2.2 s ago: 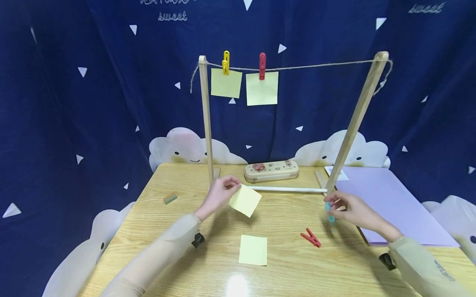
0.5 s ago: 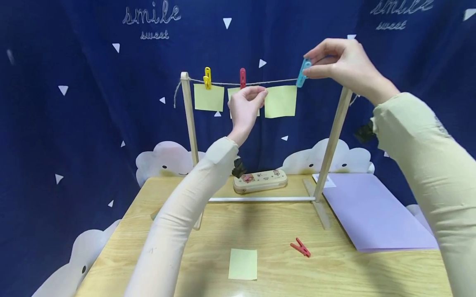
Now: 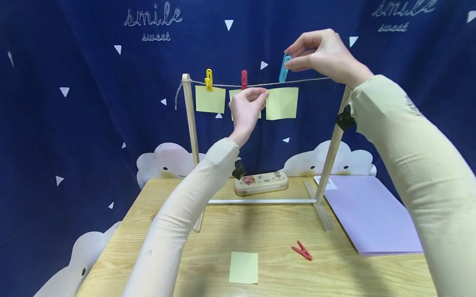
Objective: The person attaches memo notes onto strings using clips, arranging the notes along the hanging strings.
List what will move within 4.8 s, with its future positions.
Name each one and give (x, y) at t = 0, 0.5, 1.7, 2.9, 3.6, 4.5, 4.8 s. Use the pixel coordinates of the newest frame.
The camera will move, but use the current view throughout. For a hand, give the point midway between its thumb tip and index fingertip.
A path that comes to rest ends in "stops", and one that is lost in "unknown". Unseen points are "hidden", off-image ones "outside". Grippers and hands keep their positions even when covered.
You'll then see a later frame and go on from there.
light blue clothespin: (285, 68) (282, 71) (279, 79) stops
right hand: (288, 60) (285, 63) (282, 71) (280, 72) (279, 72) (281, 73) (285, 71)

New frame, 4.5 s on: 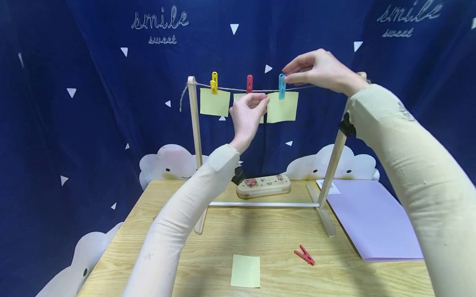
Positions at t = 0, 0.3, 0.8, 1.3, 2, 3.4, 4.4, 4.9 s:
left hand: (270, 97) (267, 98) (265, 111) (251, 149) (239, 205) (237, 257) stops
right hand: (286, 76) (290, 75) (306, 85) (316, 146) (313, 215) (307, 243) (304, 245) (300, 250)

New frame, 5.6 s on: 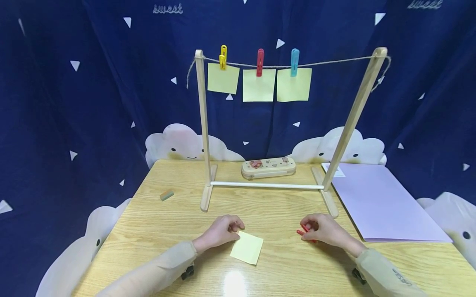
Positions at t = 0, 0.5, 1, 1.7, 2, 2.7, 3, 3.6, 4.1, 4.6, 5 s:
yellow memo note: (247, 248) (247, 248) (248, 248) (249, 242) (248, 238) (257, 218) (267, 197) (297, 150) (323, 112) (334, 89) (335, 86)
red clothespin: (306, 233) (306, 232) (306, 232) (308, 229) (309, 227) (315, 210) (321, 194) (341, 145) (361, 99) (371, 57) (357, 50)
left hand: (243, 233) (246, 235) (250, 237) (246, 234) (248, 229) (253, 208) (261, 190) (288, 144) (309, 107) (318, 88) (321, 85)
right hand: (303, 231) (303, 231) (303, 231) (304, 229) (305, 226) (314, 206) (321, 190) (343, 143) (363, 93) (373, 53) (362, 43)

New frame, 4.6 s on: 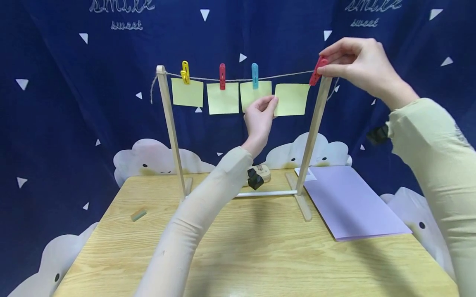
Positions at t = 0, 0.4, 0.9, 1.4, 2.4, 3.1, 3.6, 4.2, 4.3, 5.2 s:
red clothespin: (318, 70) (306, 64) (299, 61) (296, 63) (293, 67) (295, 68) (293, 70) (293, 73) stops
right hand: (321, 66) (311, 57) (303, 53) (299, 55) (296, 60) (298, 61) (296, 62) (296, 65) stops

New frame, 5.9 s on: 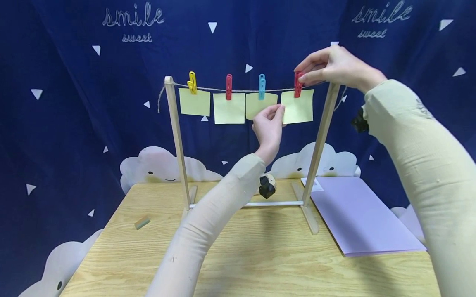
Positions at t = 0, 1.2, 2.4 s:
left hand: (286, 105) (288, 116) (265, 147)
right hand: (300, 76) (300, 73) (331, 113)

